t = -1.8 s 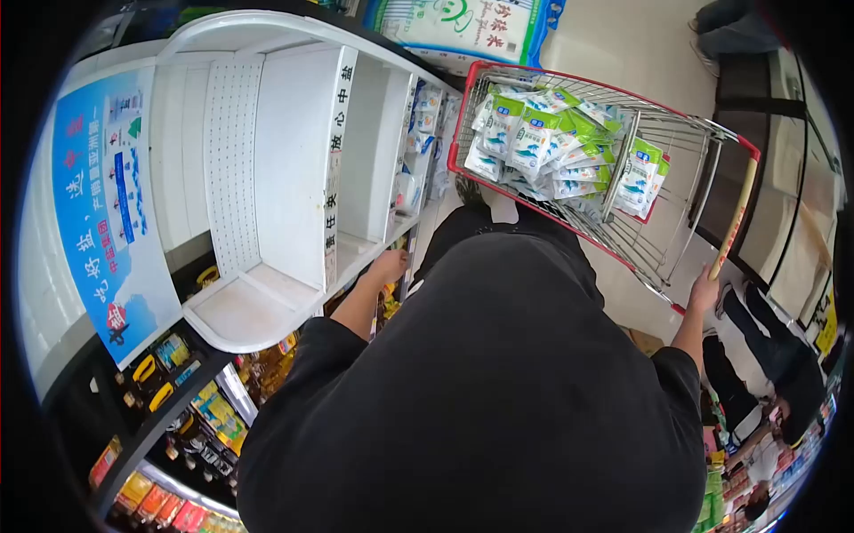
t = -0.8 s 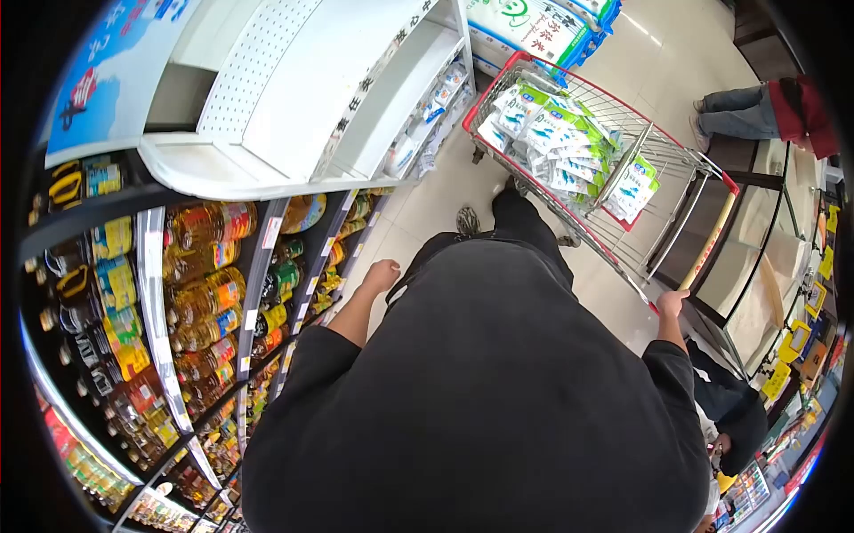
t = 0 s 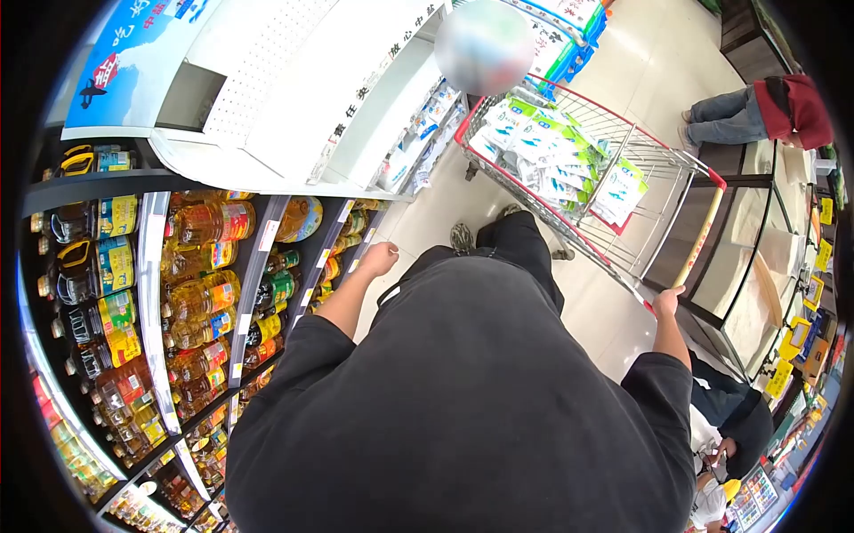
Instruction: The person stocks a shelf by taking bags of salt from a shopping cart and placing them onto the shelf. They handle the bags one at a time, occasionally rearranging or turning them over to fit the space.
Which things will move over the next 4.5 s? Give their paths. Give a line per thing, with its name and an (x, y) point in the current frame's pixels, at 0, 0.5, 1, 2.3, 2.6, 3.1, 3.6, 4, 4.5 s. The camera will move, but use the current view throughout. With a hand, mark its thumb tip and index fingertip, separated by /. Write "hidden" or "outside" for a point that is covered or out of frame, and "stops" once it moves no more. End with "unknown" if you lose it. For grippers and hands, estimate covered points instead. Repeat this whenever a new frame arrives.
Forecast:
red-trimmed wire shopping cart: (587, 173) (589, 177) (591, 174) (596, 170) (594, 151) stops
white and green salt bag: (536, 139) (536, 139) (536, 139) (536, 139) (536, 139) (542, 138) (536, 128) (483, 83) (372, 4)
left hand: (396, 256)/(396, 251) (409, 269)/(409, 268) (439, 232)/(435, 233) (424, 244)/(421, 245) (416, 229)/(411, 231) (399, 194)/(395, 196) (461, 93)/(458, 90) (487, 69)/(491, 69) outside
right hand: (665, 293)/(687, 287) (669, 285)/(687, 281) (682, 278)/(690, 279) (687, 251)/(706, 256) (585, 176)/(589, 169) (536, 147)/(542, 159) (533, 127)/(534, 135) (512, 96)/(506, 104) (500, 137)/(512, 151)

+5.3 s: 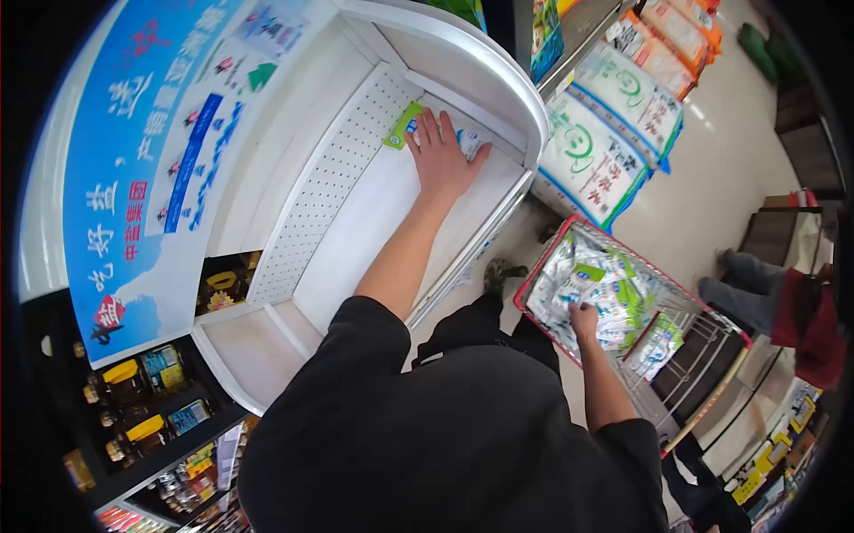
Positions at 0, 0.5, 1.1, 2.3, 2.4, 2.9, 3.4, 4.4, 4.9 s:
white and green salt bag: (578, 293) (566, 295) (527, 262) (409, 163) stops
white and green salt bag: hidden hidden hidden hidden hidden hidden hidden (659, 337) (705, 368)
white and green salt bag: hidden hidden hidden hidden hidden hidden hidden (662, 344) (717, 365)
left hand: (485, 147)/(441, 113) (480, 143)/(442, 107) (493, 269)/(512, 240) (460, 184)/(424, 144) (461, 187)/(427, 143) (472, 173)/(434, 134) (477, 171)/(447, 134) unknown
right hand: (570, 305)/(574, 309) (572, 334)/(580, 339) (541, 321)/(554, 325) (581, 327)/(582, 319) (579, 326)/(581, 318) (584, 331)/(588, 324) (607, 344)/(613, 346) (650, 351)/(661, 359) (697, 377)/(708, 374)

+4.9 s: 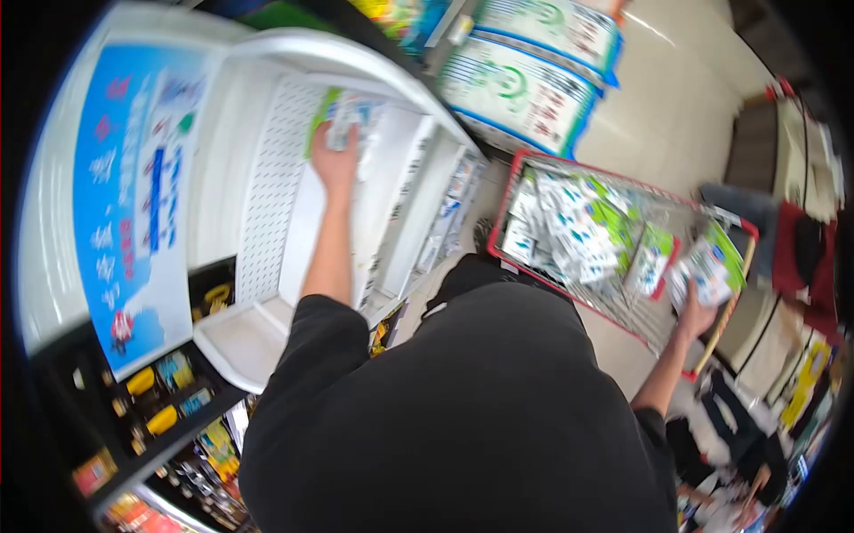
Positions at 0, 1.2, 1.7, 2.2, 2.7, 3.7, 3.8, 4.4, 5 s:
white and green salt bag: (702, 270) (345, 116) (351, 105) stops
white and green salt bag: (714, 264) (509, 214) (494, 218) (476, 217) (345, 141) (341, 143) stops
left hand: (356, 130)/(334, 124) (342, 123)/(344, 132) (368, 115)/(319, 97) (381, 218)/(396, 185) (307, 153)/(310, 148) (362, 132)/(321, 111) (361, 127)/(319, 107) (383, 125)/(354, 96) (383, 126)/(355, 97)
right hand: (693, 281)/(707, 277) (504, 223)/(501, 217) (481, 225)/(486, 220) (459, 242)/(463, 227) (458, 248)/(460, 239) (462, 237)/(462, 236) (476, 233)/(478, 230) (630, 282)/(629, 284) (652, 265)/(668, 269)

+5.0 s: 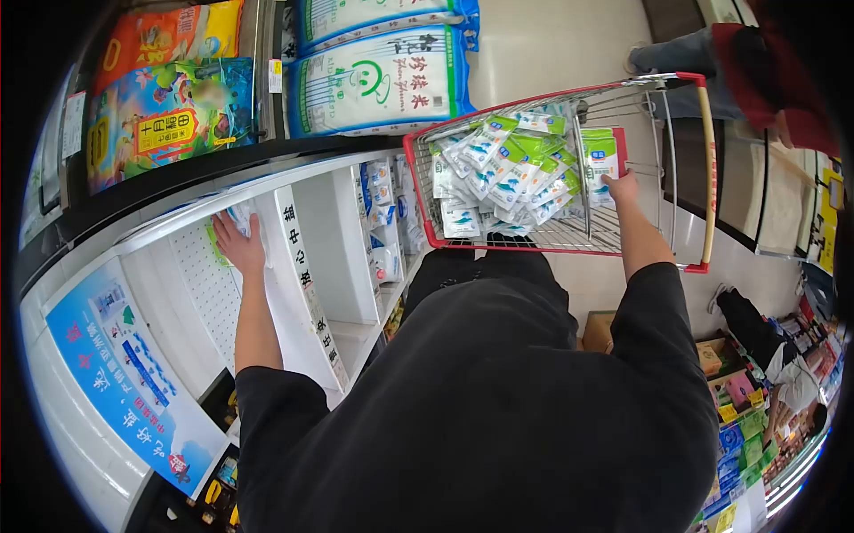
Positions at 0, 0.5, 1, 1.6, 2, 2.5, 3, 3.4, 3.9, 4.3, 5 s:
white and green salt bag: (235, 237) (235, 237) (235, 237) (235, 237) (235, 237) (235, 237) (235, 237) (235, 237) (236, 259) (229, 262) (203, 315)
white and green salt bag: (600, 165) (601, 162) (625, 179) (317, 282) (322, 289) (223, 217) (221, 221) (223, 215) stops
white and green salt bag: (604, 161) (605, 158) (632, 170) (309, 248) (379, 246) (380, 258) (373, 254) (371, 258) (379, 256) (336, 269) (274, 287)
left hand: (254, 216)/(221, 209) (255, 217)/(222, 212) (251, 219)/(216, 214) (290, 312)/(285, 273) (296, 294)/(293, 276) (211, 240)/(217, 240) (230, 227)/(197, 228) (240, 214)/(204, 213) (259, 273)/(223, 276) (253, 252)/(219, 260) (237, 313)/(232, 294)
right hand: (602, 176)/(624, 170) (598, 177)/(618, 169) (625, 190)/(638, 181) (318, 305)/(322, 274) (355, 257)/(361, 249) (371, 261)/(373, 254) (363, 262)/(367, 254) (357, 263)/(363, 254) (366, 263)/(369, 252) unknown

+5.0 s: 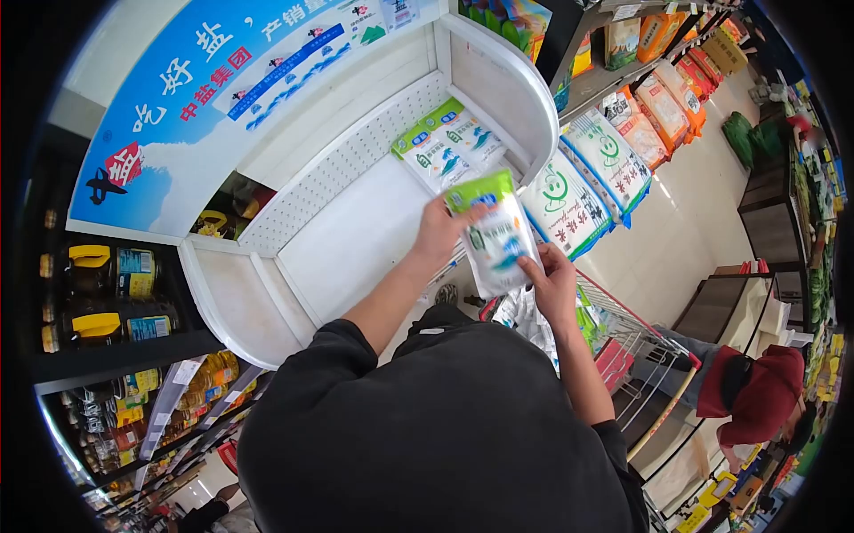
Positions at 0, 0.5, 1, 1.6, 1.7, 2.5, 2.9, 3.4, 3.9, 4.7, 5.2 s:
white and green salt bag: (494, 233) (437, 161) (429, 157) stops
white and green salt bag: hidden hidden hidden hidden hidden hidden (572, 328) (551, 330) (581, 321) (462, 136) (464, 134)
white and green salt bag: hidden hidden hidden hidden hidden hidden (571, 334) (552, 335) (588, 327) (579, 318) (571, 314)
left hand: (489, 213)/(488, 196) (432, 154)/(397, 142) (475, 173)/(452, 132) (472, 187)/(463, 141) (469, 184)/(463, 141) (516, 250)/(532, 227) (510, 295)/(525, 278) (495, 306)/(506, 290) (583, 327)/(577, 303) (458, 144)/(437, 136) unknown
right hand: (522, 257)/(524, 260) (546, 295)/(547, 300) (552, 316)/(552, 320) (551, 333)/(551, 337) (553, 339)/(553, 343) (567, 351)/(567, 354) (573, 315)/(572, 330) (562, 324)/(571, 336) (591, 334)/(596, 325) (600, 320)/(599, 312) (585, 318)/(587, 310)

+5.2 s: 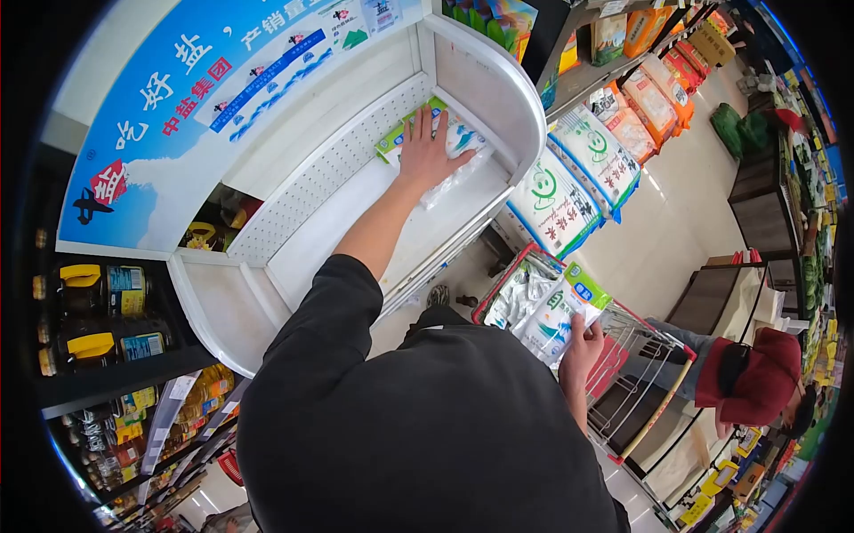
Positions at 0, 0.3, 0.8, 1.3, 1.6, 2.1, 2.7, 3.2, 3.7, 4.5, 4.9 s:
white and green salt bag: (563, 313) (551, 295) (461, 197) (423, 156) stops
white and green salt bag: hidden hidden hidden hidden hidden (574, 325) (563, 324) (562, 321) (560, 332) (506, 246) (383, 203)
white and green salt bag: hidden hidden hidden hidden hidden hidden hidden (564, 329) (564, 340) (549, 279) (552, 295)
right hand: (578, 317)/(579, 309) (567, 300)/(569, 286) (547, 287)/(544, 275) (553, 310)/(549, 301) (550, 309)/(546, 301) (547, 349)/(545, 351) (562, 331)/(563, 346) (562, 320)/(564, 330) (564, 336)/(570, 340) (564, 279)/(556, 272) (576, 292)/(567, 286)

